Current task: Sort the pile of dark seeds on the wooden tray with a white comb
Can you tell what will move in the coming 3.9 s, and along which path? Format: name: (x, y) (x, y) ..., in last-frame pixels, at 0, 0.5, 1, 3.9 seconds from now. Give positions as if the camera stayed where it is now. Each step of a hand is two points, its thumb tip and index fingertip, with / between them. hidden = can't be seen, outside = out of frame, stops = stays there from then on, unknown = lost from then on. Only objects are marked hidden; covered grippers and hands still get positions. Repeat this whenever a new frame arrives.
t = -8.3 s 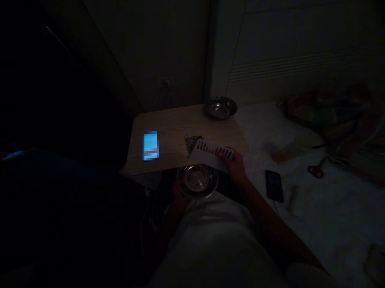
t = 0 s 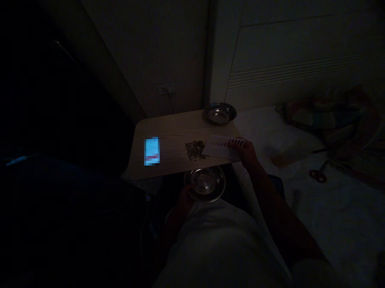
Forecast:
white comb: (223, 147) (224, 150) (221, 151) (213, 153)
right hand: (230, 144)/(232, 143) (231, 147)/(232, 146) (228, 148)/(229, 148) (220, 150)/(220, 150)

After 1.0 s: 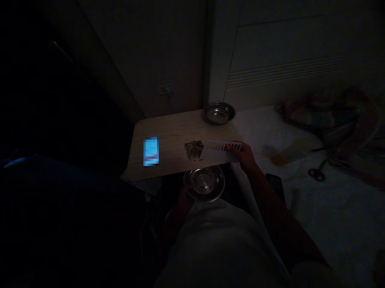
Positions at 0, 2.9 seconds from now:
right hand: (227, 148)/(229, 148) (219, 150)/(220, 150)

